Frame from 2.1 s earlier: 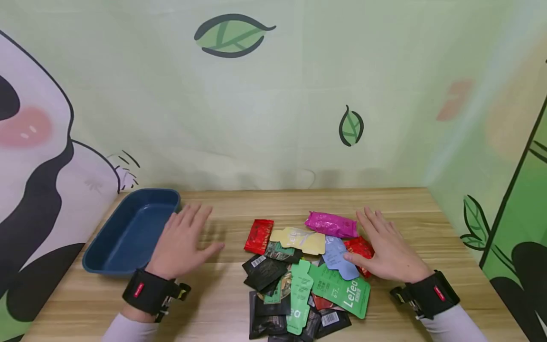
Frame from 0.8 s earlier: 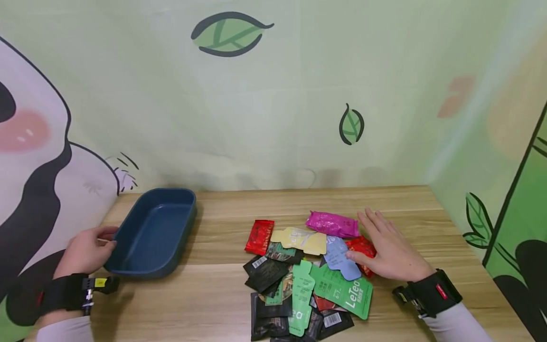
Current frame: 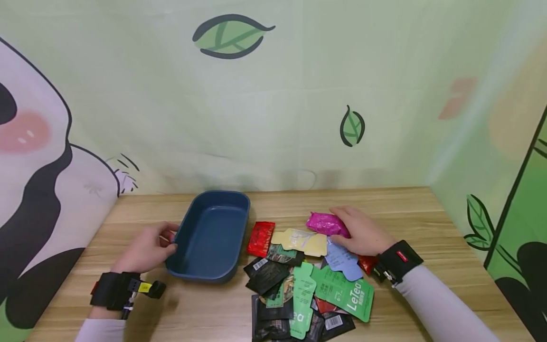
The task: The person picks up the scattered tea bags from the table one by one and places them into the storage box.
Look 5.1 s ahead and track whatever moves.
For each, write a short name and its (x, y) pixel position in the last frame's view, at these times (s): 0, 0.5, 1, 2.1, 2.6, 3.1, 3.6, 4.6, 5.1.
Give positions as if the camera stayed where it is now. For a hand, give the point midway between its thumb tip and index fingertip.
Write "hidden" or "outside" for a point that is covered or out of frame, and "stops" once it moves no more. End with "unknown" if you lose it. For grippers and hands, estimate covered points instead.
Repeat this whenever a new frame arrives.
blue storage box: (210, 237) (230, 244) (254, 251) stops
pink tea packet: (330, 224) (332, 228) (347, 225) (244, 238) (244, 244) (245, 253) stops
red tea packet: (368, 263) (368, 263) (368, 263) (368, 263) (368, 263) (368, 263) (368, 263) (376, 249) (367, 236)
left hand: (183, 232) (202, 244) (224, 248) stops
right hand: (323, 219) (325, 224) (340, 221) (250, 233) (247, 237) (288, 223) (339, 224) (365, 239) (355, 229)

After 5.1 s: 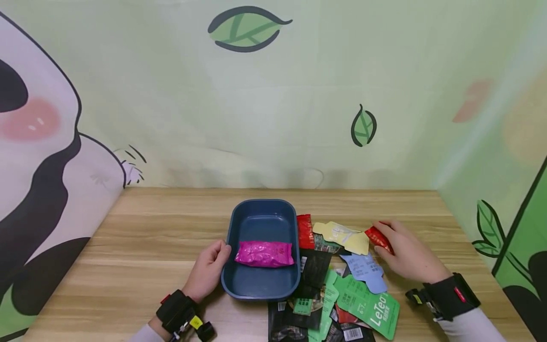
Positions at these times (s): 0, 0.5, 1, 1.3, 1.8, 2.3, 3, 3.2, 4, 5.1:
red tea packet: (379, 238) (316, 240) (265, 266) (256, 273) (254, 276) (260, 280) stops
pale yellow tea sachet: (342, 237) (342, 237) (342, 237) (342, 237) (342, 237) (342, 237) (342, 237) (342, 237) (335, 229) (338, 217)
right hand: (362, 230) (304, 235) (255, 260) (248, 268) (245, 272) (244, 265) (297, 218) (312, 215) (328, 227) (335, 215)

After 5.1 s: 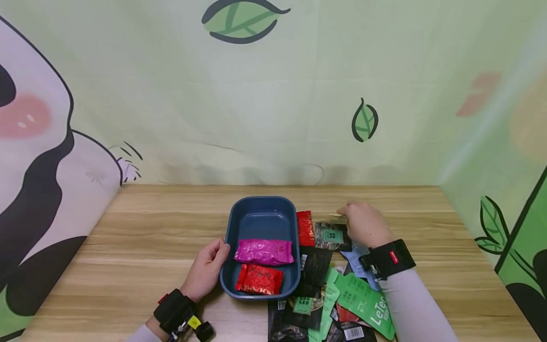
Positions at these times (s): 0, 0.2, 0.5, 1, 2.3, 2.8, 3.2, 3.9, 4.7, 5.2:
pale yellow tea sachet: (338, 215) (333, 211) (291, 222) (252, 231) (261, 233) stops
red tea packet: (305, 228) (305, 228) (305, 228) (305, 228) (305, 228) (305, 228) (300, 226) (301, 231) (309, 215) (289, 207)
right hand: (335, 212) (326, 209) (299, 216) (262, 225) (284, 207) (297, 204) (293, 216) (290, 223) (298, 215) (284, 204)

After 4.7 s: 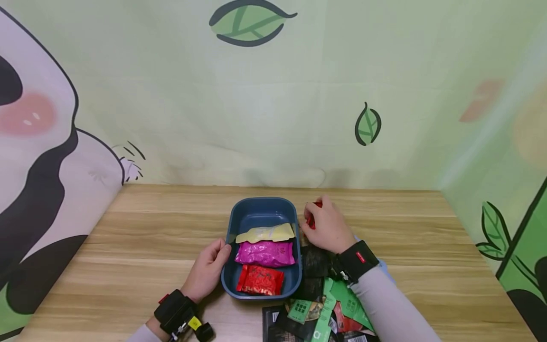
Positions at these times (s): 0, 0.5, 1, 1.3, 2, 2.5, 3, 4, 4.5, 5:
red tea packet: (312, 217) (292, 209) (261, 217) (263, 227) (265, 220) stops
black tea sachet with barcode: (315, 260) (315, 260) (315, 260) (315, 260) (315, 260) (315, 260) (314, 263) (315, 233) (273, 265) (258, 274)
right hand: (300, 217) (286, 206) (259, 218) (256, 221) (289, 222) (299, 245) (299, 257) (304, 230) (267, 258) (251, 267)

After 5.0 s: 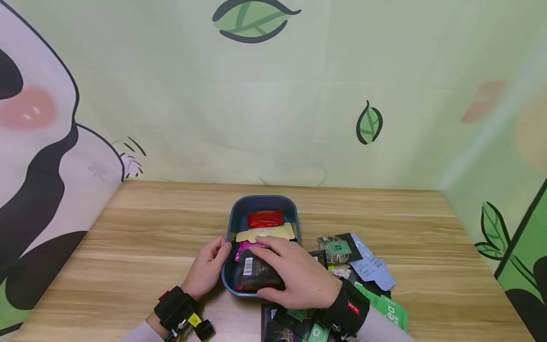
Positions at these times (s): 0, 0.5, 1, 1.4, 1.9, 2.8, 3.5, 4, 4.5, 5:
dark tea sachet with green label: (338, 249) (338, 249) (338, 249) (335, 248) (334, 246) (317, 225) (269, 265) (265, 272) stops
black tea sachet with barcode: (319, 257) (319, 257) (319, 257) (319, 257) (319, 257) (319, 257) (319, 257) (319, 257) (319, 257) (314, 272)
right hand: (252, 264) (271, 249) (316, 230) (322, 240) (322, 240) (305, 223) (260, 257) (270, 254) (303, 255) (298, 265)

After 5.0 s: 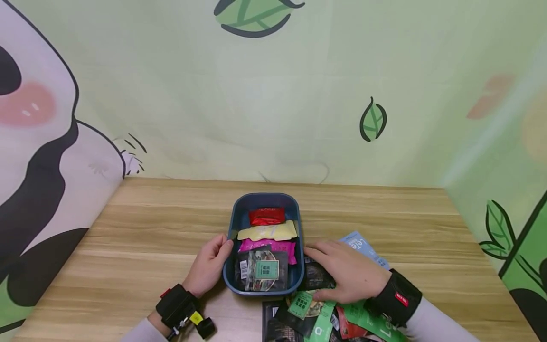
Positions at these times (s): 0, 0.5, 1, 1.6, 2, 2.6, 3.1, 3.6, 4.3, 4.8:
black tea sachet with barcode: (317, 272) (317, 275) (323, 258) (309, 232) (275, 216) (262, 219) stops
right hand: (301, 263) (300, 267) (309, 252) (294, 226) (264, 214) (252, 211) (279, 223) (315, 258) (352, 306) (359, 309)

